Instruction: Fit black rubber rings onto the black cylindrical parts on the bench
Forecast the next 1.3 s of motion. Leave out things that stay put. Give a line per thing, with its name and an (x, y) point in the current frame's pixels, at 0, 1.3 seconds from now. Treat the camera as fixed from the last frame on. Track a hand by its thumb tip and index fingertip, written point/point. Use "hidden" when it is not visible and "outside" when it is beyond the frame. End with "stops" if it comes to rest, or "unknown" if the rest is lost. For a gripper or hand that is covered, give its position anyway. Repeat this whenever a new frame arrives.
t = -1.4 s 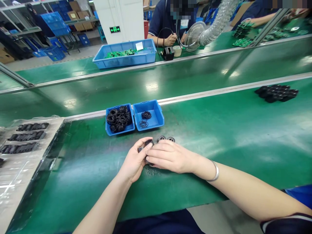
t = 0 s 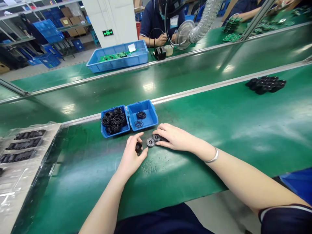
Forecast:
black cylindrical part: (150, 142) (142, 145)
black cylindrical part: (156, 137) (149, 144)
right hand: (157, 144)/(154, 136) (149, 154)/(146, 139)

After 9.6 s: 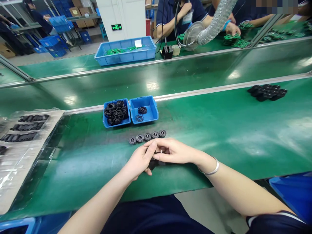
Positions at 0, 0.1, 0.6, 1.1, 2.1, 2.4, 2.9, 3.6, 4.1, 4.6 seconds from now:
black cylindrical part: hidden hidden (136, 172) (129, 174) (128, 169) (124, 167) (132, 167) (128, 161) (130, 152) (128, 152)
black cylindrical part: hidden hidden (144, 170) (139, 174) (139, 162) (135, 158) (142, 155) (143, 146) stops
black cylindrical part: hidden hidden (141, 159) (138, 159) (151, 147) (152, 146) (152, 145) (153, 142) stops
left hand: (158, 143)/(163, 146) (157, 142)/(162, 145) (144, 152)/(148, 150) (138, 153)/(143, 153) (137, 153)/(139, 150) (133, 156)/(136, 150) (139, 150)/(139, 151) (130, 147)/(134, 144) (127, 149)/(132, 146) (131, 151)/(128, 147)
right hand: (154, 158)/(147, 150) (154, 158)/(150, 151) (157, 151)/(157, 142) (160, 148)/(159, 141) (152, 150)/(150, 145) (152, 151)/(148, 145) (149, 161)/(143, 149) (159, 141)/(154, 137) (159, 141)/(153, 138) (160, 143)/(155, 128)

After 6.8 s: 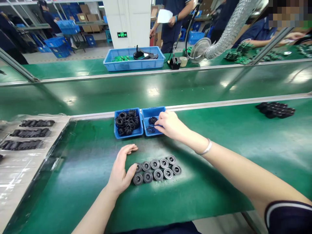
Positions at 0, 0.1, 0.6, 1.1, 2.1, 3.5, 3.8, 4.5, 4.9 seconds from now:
bunch of thin black rubber rings: (151, 129) (151, 129) (150, 127) (155, 122) (147, 146) (116, 173) (118, 178) hidden hidden
thin black rubber ring: hidden hidden hidden hidden hidden (145, 156) (135, 165) (134, 164) (135, 162)
left hand: (135, 163)/(135, 147) (135, 163)/(136, 148) (136, 163)/(138, 149) (134, 159)/(137, 149) (146, 148)/(145, 142) (120, 169)/(125, 166) (120, 176)/(126, 173) (129, 187)/(137, 181) (130, 185)/(137, 178)
right hand: (155, 127)/(157, 126) (153, 127)/(155, 126) (152, 129)/(151, 127) (155, 125)/(154, 125) (147, 150)/(149, 147) (146, 158)/(147, 157) (137, 166)/(140, 167) (136, 162)/(134, 159) (128, 161)/(130, 162)

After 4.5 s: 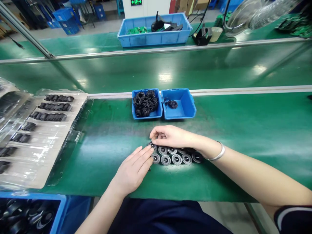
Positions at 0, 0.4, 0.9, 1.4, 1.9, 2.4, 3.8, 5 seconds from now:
right hand: (154, 143)/(152, 140) (146, 141)/(147, 143) (152, 137)/(146, 140) (153, 136)/(147, 141) (149, 137)/(146, 142) (152, 140)/(147, 140) (152, 141)/(147, 141) (151, 138)/(147, 141)

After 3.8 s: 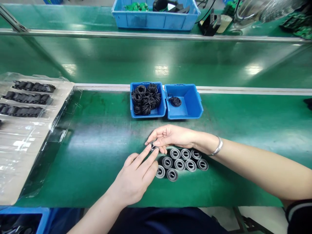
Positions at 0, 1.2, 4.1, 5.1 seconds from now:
black cylindrical part: (153, 147) (153, 146) (148, 137) (148, 137)
black cylindrical part: (159, 172) (159, 172) (160, 175) (147, 170)
bunch of thin black rubber rings: hidden hidden (139, 158) (138, 166)
thin black rubber ring: (153, 146) (153, 145) (148, 136) (148, 136)
left hand: (149, 171)/(157, 165) (148, 171)/(155, 164) (146, 158)/(141, 151) (142, 163)/(147, 156)
right hand: (154, 145)/(148, 144) (153, 142)/(148, 144) (158, 187)/(163, 168) (152, 167)/(153, 167)

